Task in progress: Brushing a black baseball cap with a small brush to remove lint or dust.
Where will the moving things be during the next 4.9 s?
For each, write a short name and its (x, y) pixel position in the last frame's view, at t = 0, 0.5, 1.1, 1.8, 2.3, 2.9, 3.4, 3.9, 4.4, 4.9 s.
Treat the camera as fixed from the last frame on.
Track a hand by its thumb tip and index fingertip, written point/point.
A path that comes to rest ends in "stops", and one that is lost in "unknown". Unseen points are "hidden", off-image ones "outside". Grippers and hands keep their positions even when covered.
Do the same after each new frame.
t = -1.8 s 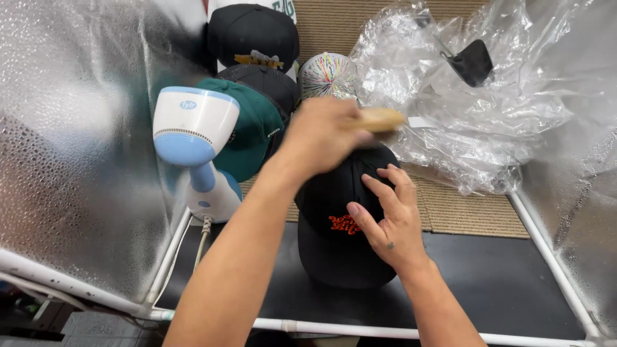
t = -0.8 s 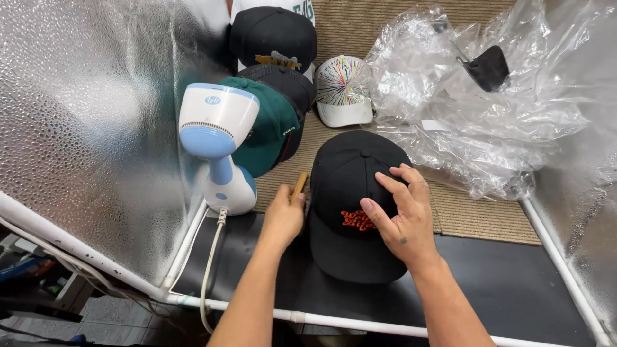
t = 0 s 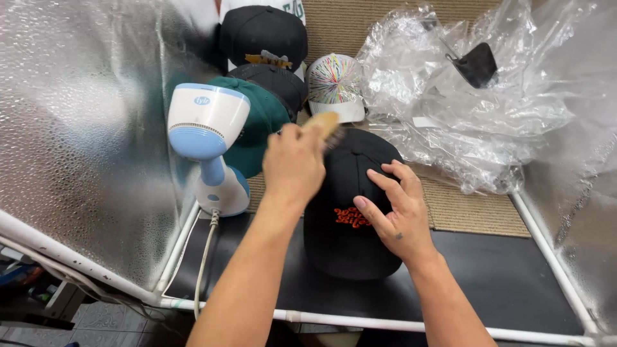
small wooden bristle brush: (319, 130) (295, 168) (332, 126) (293, 168) (292, 187) (369, 181) (385, 186) (320, 172) (301, 176) (295, 176)
left hand: (320, 145)/(317, 133) (304, 155)/(306, 154) (331, 125)/(329, 123) (288, 174)/(285, 168) (296, 199)/(286, 187) (369, 211)/(378, 184) (379, 214)/(388, 185) (324, 196)/(307, 164) (302, 187)/(291, 172) (301, 186)/(293, 183)
right hand: (357, 201)/(371, 175) (356, 199)/(370, 173) (356, 200)/(369, 174) (386, 151)/(383, 145) (350, 128)/(346, 124) (349, 130)/(344, 126) (347, 127)/(342, 125) (351, 128)/(345, 125) stops

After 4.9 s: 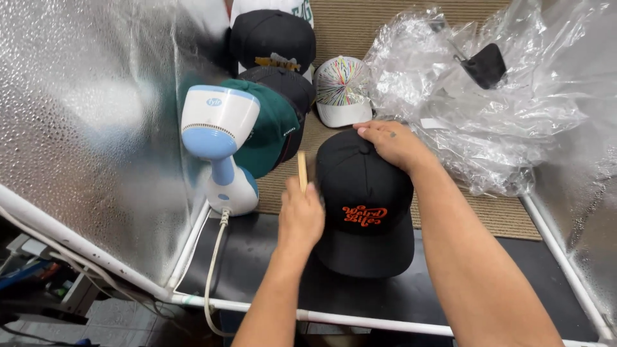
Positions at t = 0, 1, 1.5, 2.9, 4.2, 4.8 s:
small wooden bristle brush: (305, 175) (361, 138) (350, 137) (409, 142) (415, 164) (418, 201)
left hand: (310, 185)/(302, 183) (351, 158)/(350, 135) (379, 196)/(360, 178) (324, 146)/(329, 134) stops
right hand: (362, 129)/(355, 126) (401, 95)/(402, 81) (364, 144)/(361, 126) (413, 148)/(414, 141) (401, 135)/(402, 138) (423, 204)/(420, 200)

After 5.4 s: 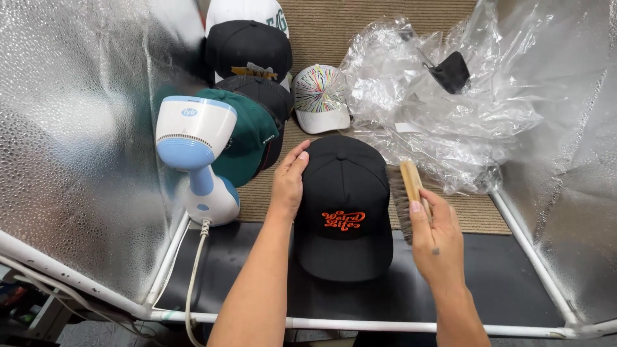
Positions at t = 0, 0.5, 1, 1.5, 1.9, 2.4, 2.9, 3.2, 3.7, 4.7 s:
small wooden bristle brush: (410, 196) (393, 212) (369, 136) (354, 135) (388, 154) (392, 184) (344, 157) (401, 201) (398, 201) (392, 181)
right hand: (414, 201)/(418, 190) (395, 194)/(392, 200) (378, 135)/(381, 137) (360, 128)/(367, 132) (395, 153)/(400, 158) (385, 164)/(379, 169) (361, 164)/(356, 155) (405, 199)/(401, 199) (401, 205)/(399, 202) (386, 169)/(382, 175)

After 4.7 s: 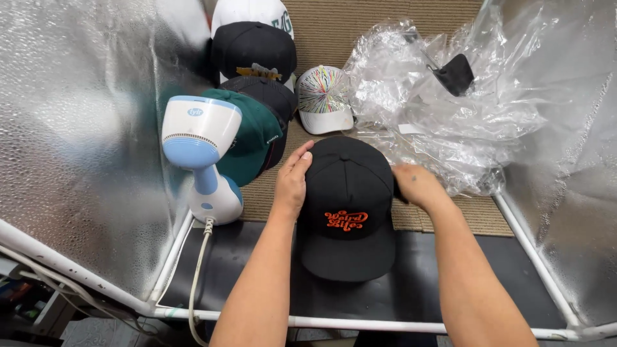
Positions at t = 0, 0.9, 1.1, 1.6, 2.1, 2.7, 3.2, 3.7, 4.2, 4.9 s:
small wooden bristle brush: (396, 183) (399, 192) (413, 179) (332, 191) (298, 276) (420, 231) (395, 260) (388, 233) (371, 231) (408, 226)
right hand: (390, 171)/(385, 177) (404, 184)/(398, 191) (423, 185)/(420, 183) (336, 221)/(344, 208) (303, 298)/(299, 277) (433, 259)/(431, 235) (414, 288)/(404, 262) (406, 247)/(399, 232) (388, 241)/(383, 229) (416, 245)/(422, 229)

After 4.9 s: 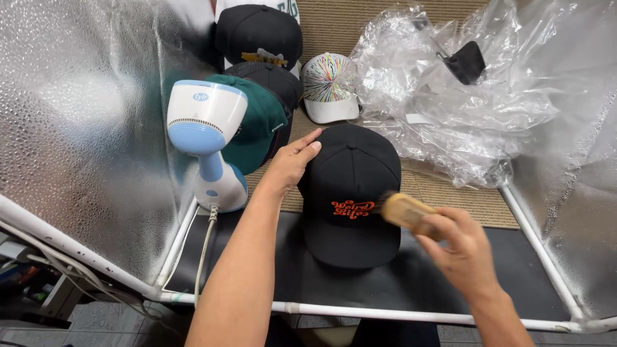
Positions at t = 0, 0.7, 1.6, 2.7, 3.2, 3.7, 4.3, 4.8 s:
small wooden bristle brush: (413, 216) (395, 193) (355, 182) (385, 154) (372, 155) (380, 129) (364, 135) (395, 126)
right hand: (420, 235)/(426, 219) (404, 229)/(406, 200) (368, 212)/(368, 207) (395, 169)/(399, 149) (381, 174)/(384, 154) (391, 139)/(391, 122) (384, 134)/(366, 123) (409, 133)/(408, 128)

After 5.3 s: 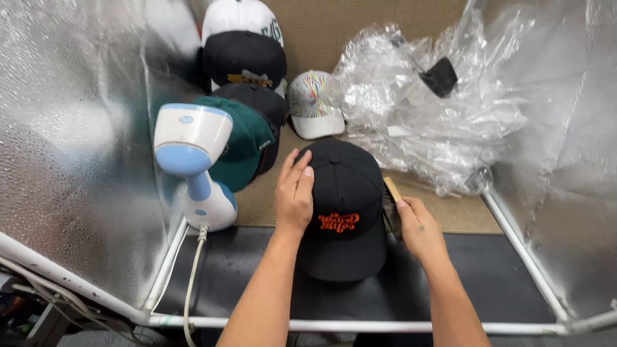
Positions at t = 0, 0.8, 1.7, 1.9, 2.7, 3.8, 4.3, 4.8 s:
small wooden bristle brush: (393, 203) (362, 141) (346, 159) (377, 160) (379, 156) (292, 142) (286, 164) (292, 152)
left hand: (308, 169)/(309, 151) (307, 172)/(309, 154) (308, 171)/(309, 153) (308, 173)/(310, 154) (312, 171)/(312, 154) (293, 139)/(287, 142) (294, 147)/(281, 155) (301, 146)/(292, 144)
right hand: (398, 201)/(398, 201) (369, 137)/(370, 138) (358, 169)/(358, 153) (375, 157)/(376, 164) (383, 158)/(391, 164) (330, 195)/(341, 176) (333, 198)/(343, 179) (335, 198)/(344, 180)

